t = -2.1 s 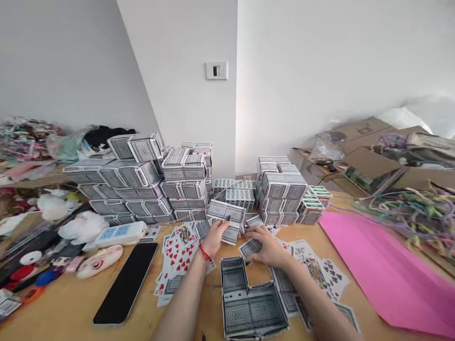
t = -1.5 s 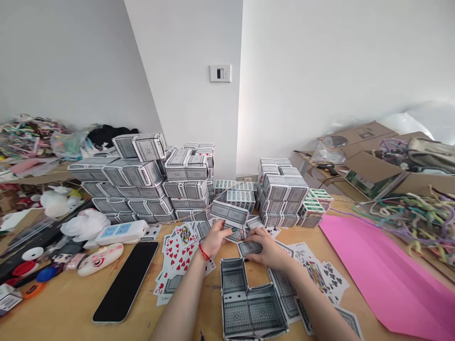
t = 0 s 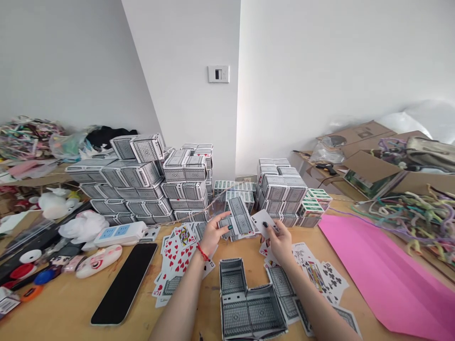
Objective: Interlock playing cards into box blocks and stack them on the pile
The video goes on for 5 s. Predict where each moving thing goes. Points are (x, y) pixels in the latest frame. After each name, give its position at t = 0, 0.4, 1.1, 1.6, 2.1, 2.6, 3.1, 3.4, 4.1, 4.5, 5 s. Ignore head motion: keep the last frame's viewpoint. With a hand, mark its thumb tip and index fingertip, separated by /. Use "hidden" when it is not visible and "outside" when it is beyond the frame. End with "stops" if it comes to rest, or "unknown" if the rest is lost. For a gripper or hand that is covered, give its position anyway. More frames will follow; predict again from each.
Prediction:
interlocked playing card panel: (236, 220) (235, 221) (234, 222) (235, 222) (235, 223) (235, 223) (238, 226) (239, 227) (241, 228) stops
black-suit playing card: (263, 223) (259, 227) (256, 233) (255, 233) (255, 234) (255, 234) (255, 238) stops
right hand: (267, 225)/(267, 226) (262, 229)/(262, 230) (258, 234)/(257, 235) (257, 235)/(256, 235) (257, 235)/(258, 239) (258, 237)/(258, 240) (256, 239)/(256, 242) (255, 239)/(256, 242) (258, 244)/(249, 232) (259, 246)/(250, 232) (257, 245)/(250, 226)

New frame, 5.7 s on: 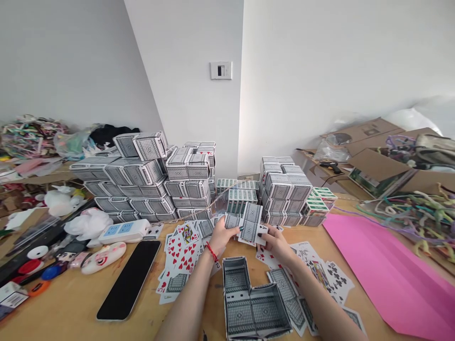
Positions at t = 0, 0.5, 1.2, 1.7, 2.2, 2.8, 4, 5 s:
right hand: (258, 235)/(258, 235) (255, 233)/(256, 233) (256, 232)/(257, 233) (260, 228)/(261, 234) (260, 228)/(261, 234) (264, 224)/(262, 235) (266, 224)/(266, 241) (265, 226)/(266, 243)

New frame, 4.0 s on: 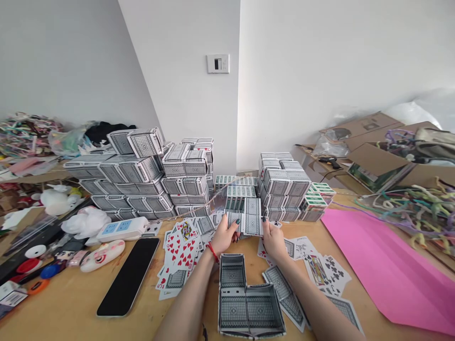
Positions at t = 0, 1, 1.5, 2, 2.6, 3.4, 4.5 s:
right hand: (265, 220)/(265, 237) (264, 222)/(264, 238) (263, 222)/(264, 238) (259, 223)/(261, 228) (256, 224)/(254, 223) (259, 225)/(252, 223) (253, 223)/(258, 233)

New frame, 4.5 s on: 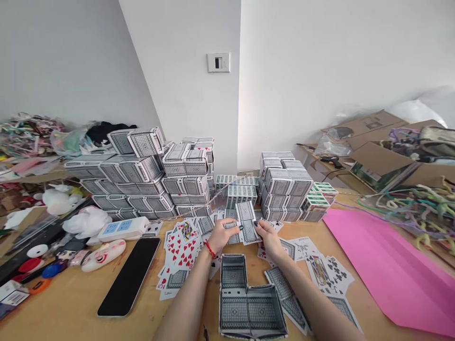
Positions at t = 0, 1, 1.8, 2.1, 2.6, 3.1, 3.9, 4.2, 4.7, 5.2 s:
interlocked playing card panel: (243, 224) (241, 222) (242, 221) (243, 213) (226, 207) (228, 206) (230, 211) (230, 209) (234, 213) hidden
red diamond playing card: (264, 255) (264, 255) (264, 255) (264, 255) (264, 255) (264, 255) (266, 255) (269, 231) (282, 214) (289, 213)
left hand: (241, 229)/(240, 227) (239, 227)/(238, 224) (238, 223)/(238, 221) (238, 225)/(243, 220) (225, 216)/(228, 216) (225, 214)/(228, 215) (230, 218)/(230, 222) (230, 219)/(231, 217) (232, 220)/(230, 215) unknown
right hand: (254, 223)/(259, 233) (255, 230)/(253, 235) (260, 223)/(258, 235) (259, 225)/(256, 231) (269, 222)/(265, 221) (272, 231)/(273, 231) (274, 253)/(273, 248) (266, 234)/(273, 235) (277, 213)/(278, 203) (279, 209)/(287, 216)

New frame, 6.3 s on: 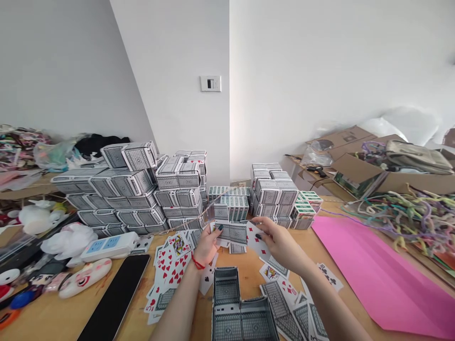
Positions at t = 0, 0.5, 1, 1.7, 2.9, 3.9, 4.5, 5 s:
right hand: (263, 235)/(252, 226) (264, 234)/(254, 234) (265, 238)/(253, 237) (265, 240)/(254, 240) (258, 238)/(251, 233) (262, 233)/(260, 237) stops

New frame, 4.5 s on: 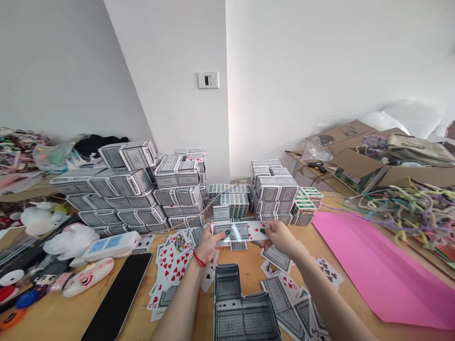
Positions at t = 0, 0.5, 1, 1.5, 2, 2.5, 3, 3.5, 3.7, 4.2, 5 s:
interlocked playing card panel: (230, 227) (230, 228) (231, 231) (231, 231) (234, 232) (234, 232) (234, 232) (234, 231) (233, 227) (233, 226) (233, 238)
left hand: (228, 232)/(224, 222) (229, 232)/(225, 223) (229, 234)/(224, 222) (230, 234)/(227, 223) (234, 234)/(229, 224) (238, 237)/(229, 225) (236, 237)/(229, 222) (235, 236)/(229, 222) (232, 232)/(229, 222) (212, 225)/(218, 216) (228, 236)/(228, 226)
right hand: (262, 231)/(263, 236) (261, 232)/(262, 237) (254, 238)/(253, 241) (251, 239)/(252, 240) (247, 236)/(253, 237) (247, 236)/(252, 237) (249, 233)/(252, 238) (251, 231)/(255, 234) (254, 229)/(256, 232) (259, 230)/(260, 233) (251, 235)/(251, 230)

